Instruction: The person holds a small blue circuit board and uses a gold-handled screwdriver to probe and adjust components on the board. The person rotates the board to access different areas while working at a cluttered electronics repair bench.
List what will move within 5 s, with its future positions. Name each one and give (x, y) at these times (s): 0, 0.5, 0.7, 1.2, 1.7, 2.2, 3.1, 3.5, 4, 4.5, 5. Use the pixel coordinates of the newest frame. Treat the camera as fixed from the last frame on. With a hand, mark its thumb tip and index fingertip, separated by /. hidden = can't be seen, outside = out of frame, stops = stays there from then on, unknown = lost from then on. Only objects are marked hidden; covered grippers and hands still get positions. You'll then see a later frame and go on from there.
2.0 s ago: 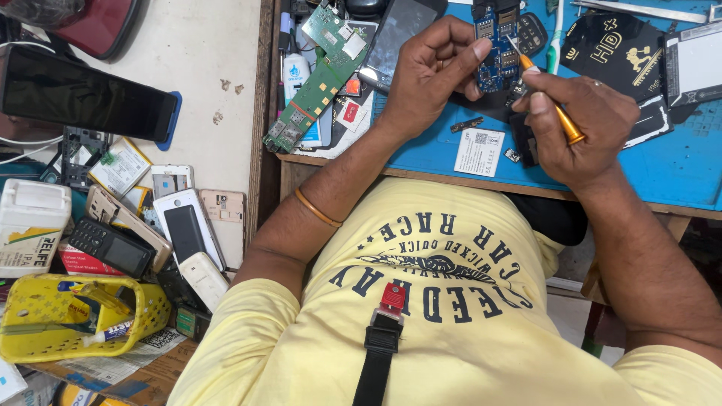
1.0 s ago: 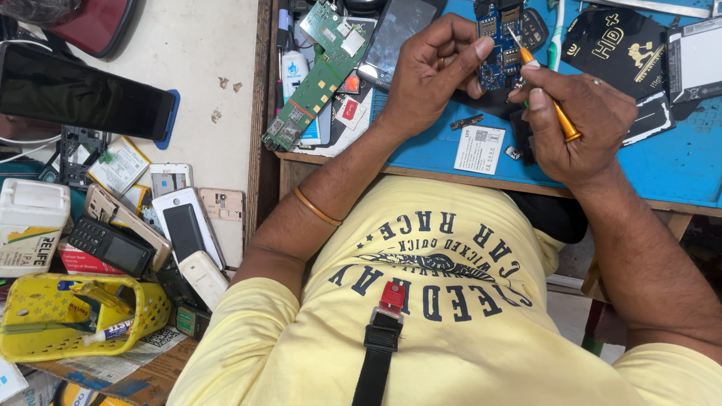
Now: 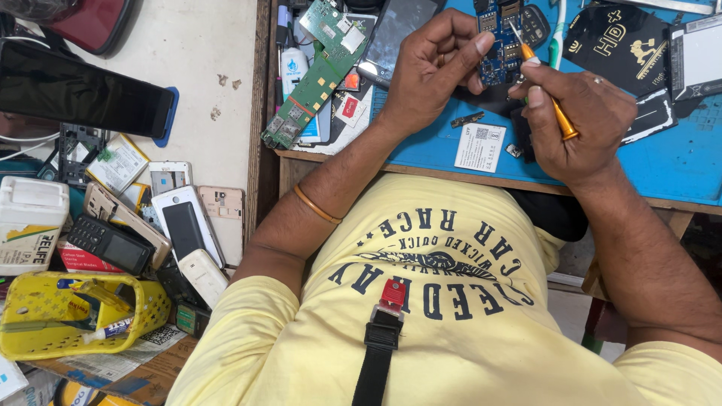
gold-handled screwdriver: (541, 80) (541, 80) (539, 82) (535, 87) (536, 83) (538, 84) (538, 82) (539, 82) (564, 72) (563, 71) (551, 80)
right hand: (534, 83)/(527, 67) (535, 81)/(527, 66) (533, 86)/(525, 72) (530, 89)/(521, 74) (535, 88)/(522, 76) (531, 87)/(523, 76) (533, 86)/(525, 75) (531, 85)/(523, 71) (562, 75)/(546, 61) (560, 74)/(543, 55) (547, 82)/(536, 71)

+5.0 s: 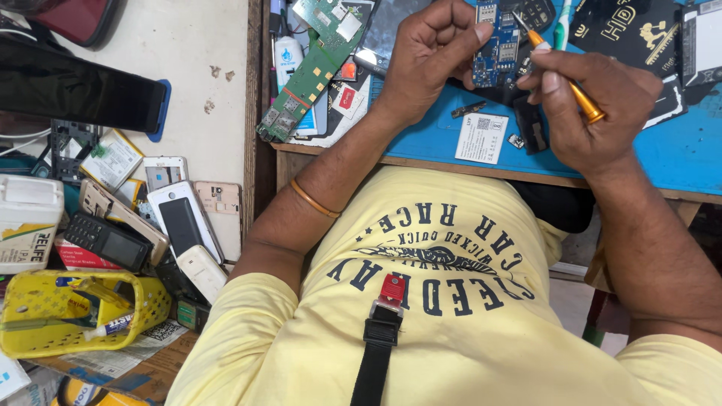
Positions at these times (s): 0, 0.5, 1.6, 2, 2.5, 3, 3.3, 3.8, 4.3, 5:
small blue circuit board: (498, 29) (500, 37) (492, 53) (492, 44) (509, 61) (512, 59) (534, 37) (531, 34) (527, 5) outside
gold-handled screwdriver: (556, 67) (583, 60) (578, 79) (552, 84) (569, 61) (575, 67) (607, 55) (606, 57) (590, 57) (588, 54)
left hand: (479, 31)/(478, 38) (485, 40)/(479, 46) (489, 41)/(494, 9) (482, 30)/(492, 9) (509, 49)/(506, 38) (507, 45)/(509, 33) (510, 54)/(520, 23) (506, 43)/(522, 4) (502, 25)/(518, 6) (513, 57)/(518, 39)
right hand: (551, 68)/(540, 58) (582, 64)/(560, 54) (544, 68)/(538, 51) (528, 72)/(531, 57) (539, 52)/(542, 30) (540, 47)/(536, 49) (562, 26)/(556, 36) (556, 29)/(550, 42) (547, 36)/(539, 36) (541, 36)/(536, 42)

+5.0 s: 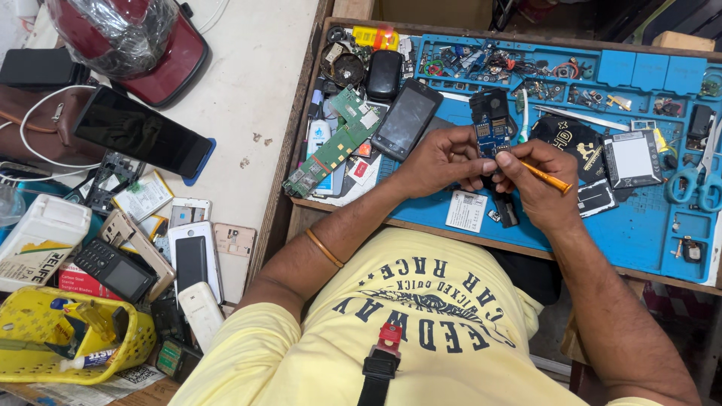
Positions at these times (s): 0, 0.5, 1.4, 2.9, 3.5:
small blue circuit board: (492, 133) (496, 125) (475, 148) (493, 155) (490, 139)
gold-handled screwdriver: (536, 171) (532, 171) (538, 161) (554, 163) (549, 149)
left hand: (487, 167)/(490, 157) (482, 154)/(484, 157) (490, 173)/(497, 160) (473, 132)/(489, 166) (460, 112)/(475, 137)
right hand: (504, 157)/(501, 161) (504, 159)/(498, 160) (510, 149)/(510, 144) (531, 142)/(525, 141) (518, 147)/(529, 126)

